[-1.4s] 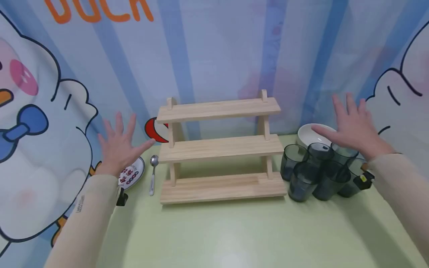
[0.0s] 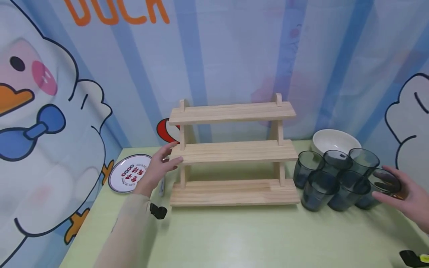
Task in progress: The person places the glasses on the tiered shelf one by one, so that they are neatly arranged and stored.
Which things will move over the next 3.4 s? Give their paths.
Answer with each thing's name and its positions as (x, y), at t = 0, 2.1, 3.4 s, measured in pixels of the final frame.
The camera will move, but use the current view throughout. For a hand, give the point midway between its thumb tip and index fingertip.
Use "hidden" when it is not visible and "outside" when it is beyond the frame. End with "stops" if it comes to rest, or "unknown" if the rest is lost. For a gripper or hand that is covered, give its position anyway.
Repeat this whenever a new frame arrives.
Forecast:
blue-gray translucent glass: (377, 188) (378, 152) hidden
right hand: (363, 172) (364, 134) unknown

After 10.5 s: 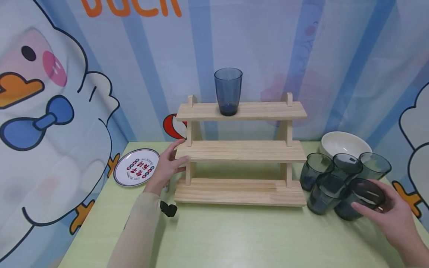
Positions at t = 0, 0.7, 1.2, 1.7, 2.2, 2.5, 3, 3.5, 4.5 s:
blue-gray translucent glass: (359, 199) (379, 193) (380, 176) (356, 155) (319, 135) (302, 125) (283, 106) (271, 98) hidden
right hand: (346, 184) (368, 177) (367, 160) (345, 140) (310, 122) (292, 112) (274, 95) (265, 87) unknown

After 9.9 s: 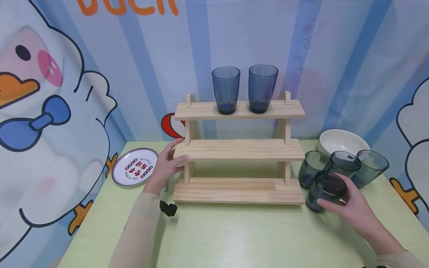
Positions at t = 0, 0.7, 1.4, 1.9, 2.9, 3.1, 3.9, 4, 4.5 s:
blue-gray translucent glass: (325, 192) (326, 193) (328, 196) (332, 193) (305, 170) (298, 163) (265, 144) (260, 143) (243, 134)
right hand: (315, 181) (315, 181) (317, 183) (321, 181) (296, 159) (290, 153) (259, 133) (255, 132) (238, 124)

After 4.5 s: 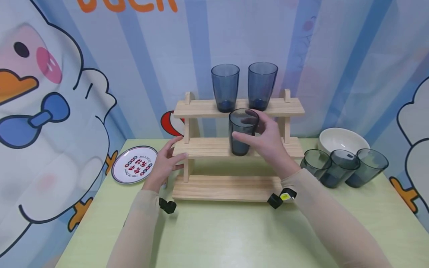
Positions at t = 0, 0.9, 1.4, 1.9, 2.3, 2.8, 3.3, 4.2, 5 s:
blue-gray translucent glass: (243, 132) (228, 131) stops
right hand: (237, 122) (224, 122) (223, 121) (224, 123) (233, 127) (253, 134) (283, 138) (337, 140) (357, 147)

